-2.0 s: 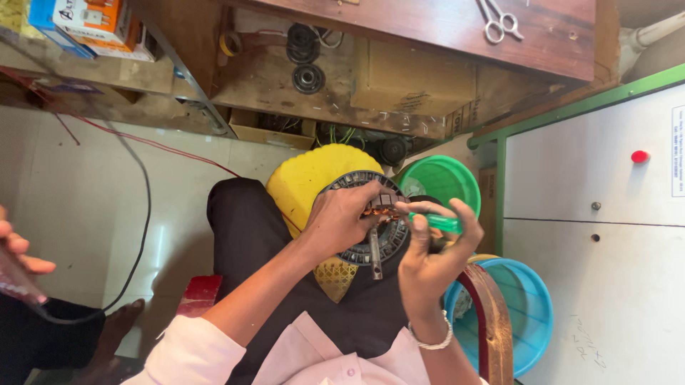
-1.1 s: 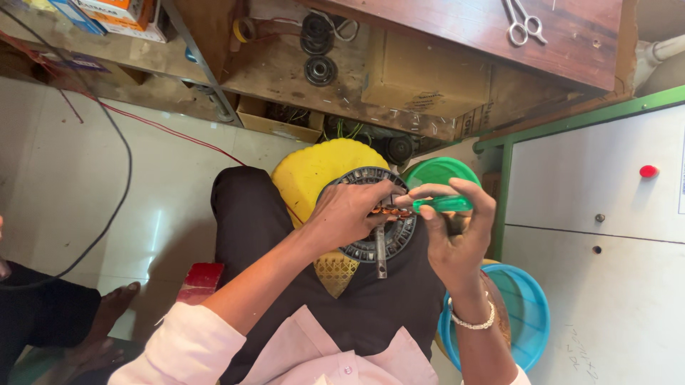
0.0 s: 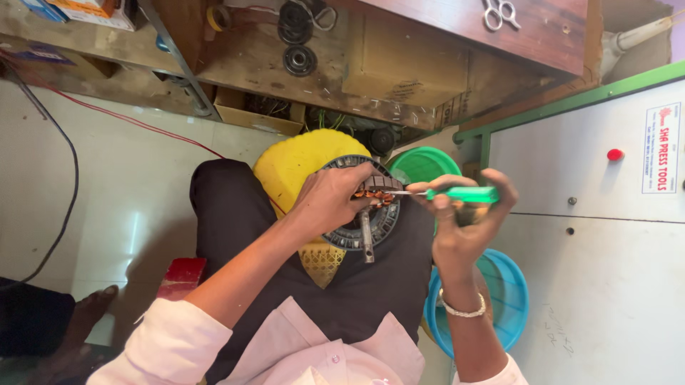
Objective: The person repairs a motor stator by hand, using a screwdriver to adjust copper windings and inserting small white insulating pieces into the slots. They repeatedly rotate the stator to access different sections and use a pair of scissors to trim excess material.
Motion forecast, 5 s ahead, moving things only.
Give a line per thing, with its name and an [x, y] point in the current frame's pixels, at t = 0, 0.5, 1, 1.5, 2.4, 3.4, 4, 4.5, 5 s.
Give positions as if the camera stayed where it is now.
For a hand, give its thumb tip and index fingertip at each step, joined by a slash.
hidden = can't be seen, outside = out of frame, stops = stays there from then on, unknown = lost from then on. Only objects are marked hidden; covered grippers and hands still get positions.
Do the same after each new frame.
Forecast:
copper-wound stator with shaft: [369, 189] [368, 194] [366, 201] [367, 202] [371, 202] [375, 196] [375, 197] [374, 211] [371, 221]
green-handled screwdriver: [445, 194] [430, 192] [428, 202] [419, 204] [436, 219] [408, 221] [419, 218] [460, 103] hidden
left hand: [371, 202]/[372, 177] [374, 207]/[382, 180] [368, 212]/[374, 188] [368, 213]/[374, 188] [368, 213]/[377, 187] [373, 208]/[382, 185] [373, 208]/[380, 185] [362, 218]/[380, 198] [358, 222]/[377, 211]
right hand: [439, 194]/[482, 171] [426, 195]/[459, 167] [427, 207]/[467, 176] [424, 206]/[454, 180] [439, 225]/[483, 194] [405, 217]/[428, 204] [405, 219]/[436, 205] [463, 99]/[478, 72] [437, 71]/[441, 46]

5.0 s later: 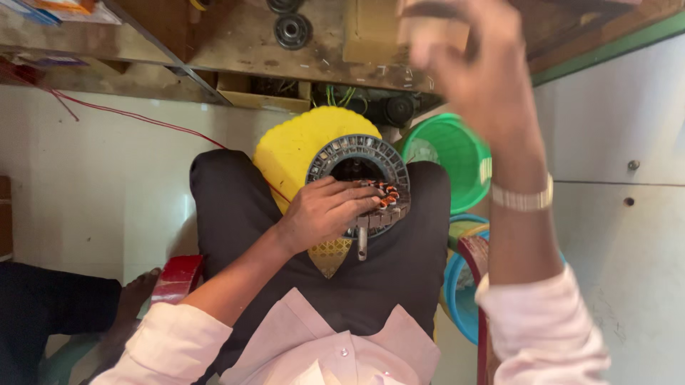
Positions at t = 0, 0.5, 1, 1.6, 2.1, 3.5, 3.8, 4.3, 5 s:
copper-wound stator with shaft: [370, 211] [377, 209] [375, 206] [371, 173] [371, 181] [374, 174] [373, 173] [373, 176] [373, 183]
green-handled screwdriver: hidden hidden hidden hidden outside [463, 194] [434, 206] [420, 191] [419, 192]
left hand: [358, 212]/[375, 200] [362, 226]/[381, 195] [361, 214]/[382, 168] [364, 191]/[385, 145] [369, 200]/[390, 151] [377, 191]/[381, 154] [375, 190]/[382, 149] [376, 193]/[382, 159] [374, 196]/[384, 163]
right hand: [412, 33]/outside [388, 225]/[391, 183] [383, 217]/[387, 176] [375, 187]/[391, 165] outside [476, 202]/[468, 188] [425, 215]/[427, 187] [426, 200]/[418, 180] [424, 197]/[416, 186]

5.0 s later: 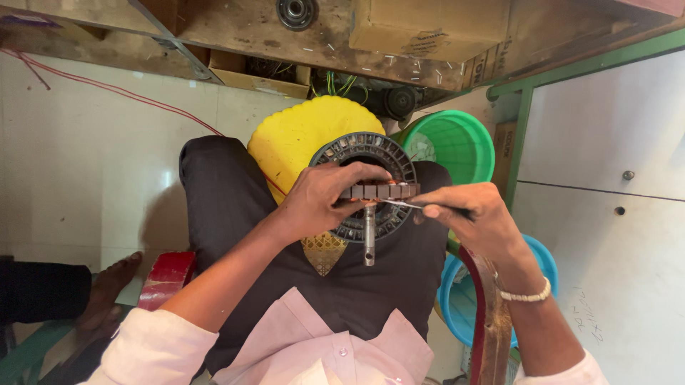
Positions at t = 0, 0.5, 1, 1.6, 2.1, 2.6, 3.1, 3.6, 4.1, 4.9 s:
green-handled screwdriver: [420, 207] [414, 227] [409, 238] [424, 228] [417, 236] [408, 233] [393, 217] [479, 256] [502, 265] [441, 189]
left hand: [370, 206]/[385, 173] [370, 203]/[387, 156] [371, 201]/[389, 144] [371, 200]/[387, 136] [367, 205]/[392, 142] [371, 203]/[389, 172] [372, 197]/[380, 169] stops
right hand: [422, 211]/[414, 198] [406, 238]/[408, 218] [396, 241]/[402, 217] [423, 230]/[422, 212] [411, 238]/[410, 219] [402, 233]/[404, 214] [391, 232]/[401, 209] [481, 259]/[473, 230] [454, 266]/[463, 238] [425, 193]/[470, 149]

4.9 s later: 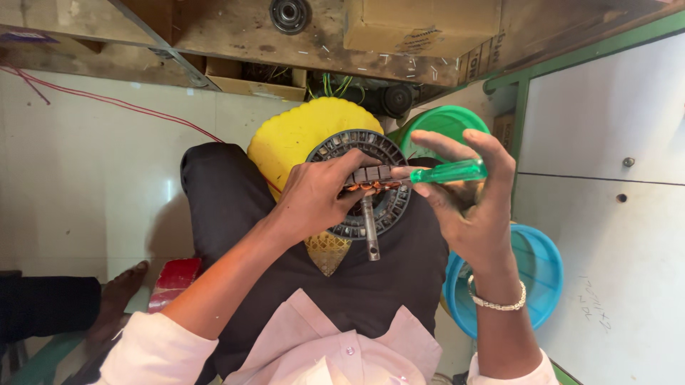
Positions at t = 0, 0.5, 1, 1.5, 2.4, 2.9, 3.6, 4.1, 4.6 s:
copper-wound stator with shaft: [366, 179] [366, 178] [372, 187] [361, 194] [357, 176] stops
green-handled screwdriver: [432, 175] [413, 196] [457, 111] outside stops
steel scissors: hidden hidden outside outside outside [526, 73] [435, 167] [418, 170] [424, 157]
small white insulating piece: hidden hidden hidden hidden outside [281, 11] [408, 108] [391, 105] [381, 102]
left hand: [365, 194]/[374, 164] [368, 194]/[374, 163] [360, 200]/[378, 175] [365, 223]/[377, 156] outside [268, 16]/[275, 10] [410, 93]/[408, 95] [392, 90]/[390, 95] [377, 101]/[387, 64]
right hand: [421, 183]/[464, 136] [396, 194]/[426, 189] [433, 111]/[509, 26] outside outside [466, 148]/[460, 133] [401, 237]/[378, 198] [392, 232]/[384, 218] [384, 221]/[379, 183]

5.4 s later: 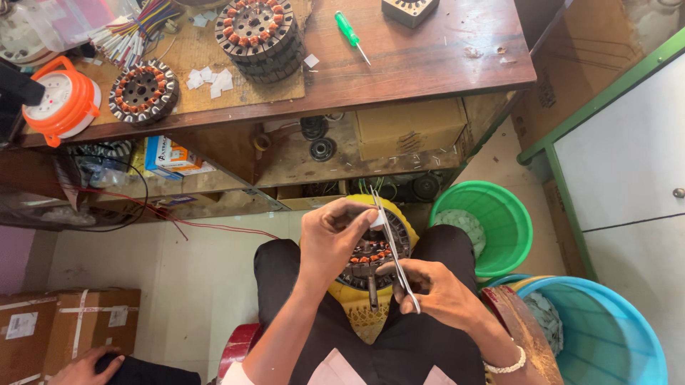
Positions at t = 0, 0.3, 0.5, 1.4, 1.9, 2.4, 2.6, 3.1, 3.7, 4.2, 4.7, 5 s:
steel scissors: [394, 251] [395, 251] [394, 250] [390, 248] [473, 96] hidden hidden hidden hidden hidden hidden hidden
small white insulating piece: [378, 218] [378, 216] [380, 217] [371, 214] [335, 240] [354, 325] [370, 316] [378, 316] [373, 309] stops
left hand: [374, 213]/[375, 209] [375, 209]/[377, 209] [377, 210]/[379, 209] [367, 206]/[368, 209] [325, 242]/[330, 240] [345, 324]/[350, 321] [362, 319]/[363, 320] [372, 316]/[379, 316] [365, 308]/[365, 302] [367, 313]/[367, 306] [366, 311]/[371, 309] [370, 310]/[376, 309]
right hand: [397, 310]/[380, 273] [395, 307]/[378, 274] [396, 310]/[379, 275] [395, 300]/[392, 290] [461, 130]/[476, 96] unknown

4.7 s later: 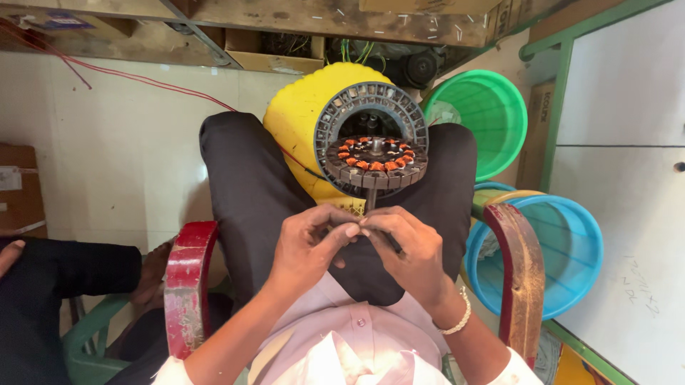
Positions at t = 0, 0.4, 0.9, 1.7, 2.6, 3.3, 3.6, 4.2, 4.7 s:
copper-wound stator with shaft: [376, 160] [376, 160] [376, 160] [376, 160] [368, 173] [366, 144] [366, 147] [376, 149] [377, 149]
small white insulating piece: [362, 221] [363, 224] [361, 221] [367, 246] [406, 198] [385, 154] [385, 154] [392, 153] [383, 155]
left hand: [354, 227]/[358, 223] [357, 225]/[362, 222] [356, 224]/[352, 224] [363, 258]/[360, 239] [355, 191]/[382, 145] [369, 160]/[380, 127] [373, 160]/[381, 120] [370, 159]/[377, 137] [367, 161]/[374, 133]
right hand: [365, 226]/[369, 221] [366, 227]/[370, 223] [367, 221]/[366, 217] [374, 245]/[375, 246] [411, 197]/[415, 189] [401, 156]/[393, 146] [395, 155]/[395, 146] [401, 156]/[404, 144] [394, 159]/[392, 154]

